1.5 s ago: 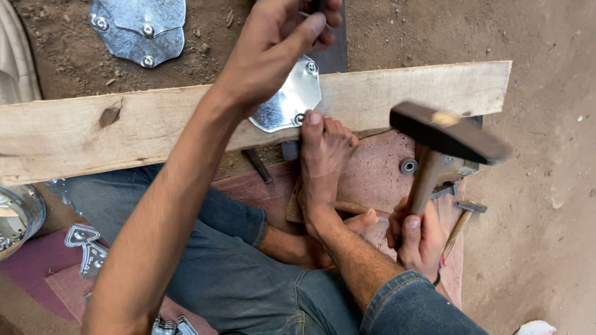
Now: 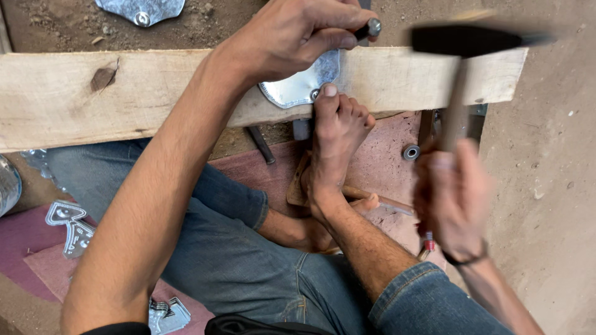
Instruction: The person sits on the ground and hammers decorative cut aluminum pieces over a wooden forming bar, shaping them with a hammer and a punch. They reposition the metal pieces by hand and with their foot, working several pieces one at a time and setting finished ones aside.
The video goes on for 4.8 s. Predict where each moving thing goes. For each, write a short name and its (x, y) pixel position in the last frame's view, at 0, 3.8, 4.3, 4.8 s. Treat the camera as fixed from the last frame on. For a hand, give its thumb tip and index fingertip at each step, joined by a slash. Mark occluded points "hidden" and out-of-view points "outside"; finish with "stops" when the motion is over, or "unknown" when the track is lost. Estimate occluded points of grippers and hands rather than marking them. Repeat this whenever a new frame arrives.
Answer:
large wooden-handled hammer: (456, 98) (405, 175) (382, 123) (375, 112)
right hand: (443, 157)/(425, 159) (293, 113)/(293, 107) (273, 106)/(281, 102) (368, 147)/(368, 155)

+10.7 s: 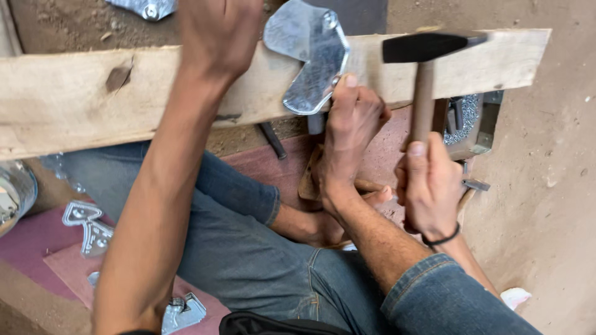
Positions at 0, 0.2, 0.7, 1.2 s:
large wooden-handled hammer: (424, 98) (409, 99) stops
shiny riveted aluminum plate piece: (312, 54) (319, 50) (327, 60) (323, 68)
left hand: outside/(259, 8) (310, 35)/outside (344, 40)/(334, 15) outside
right hand: (417, 142)/(406, 153) (404, 141)/(401, 148) (410, 138)/(410, 141) (408, 136)/(409, 138)

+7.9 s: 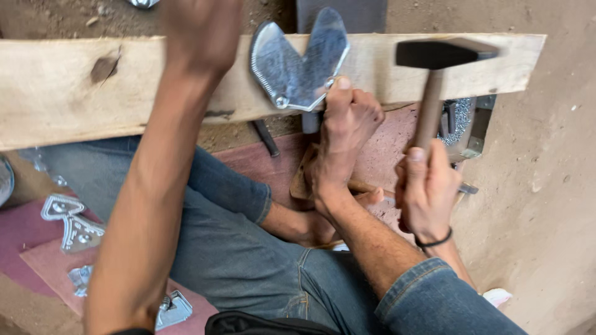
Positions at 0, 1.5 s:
left hand: outside/(235, 21) outside

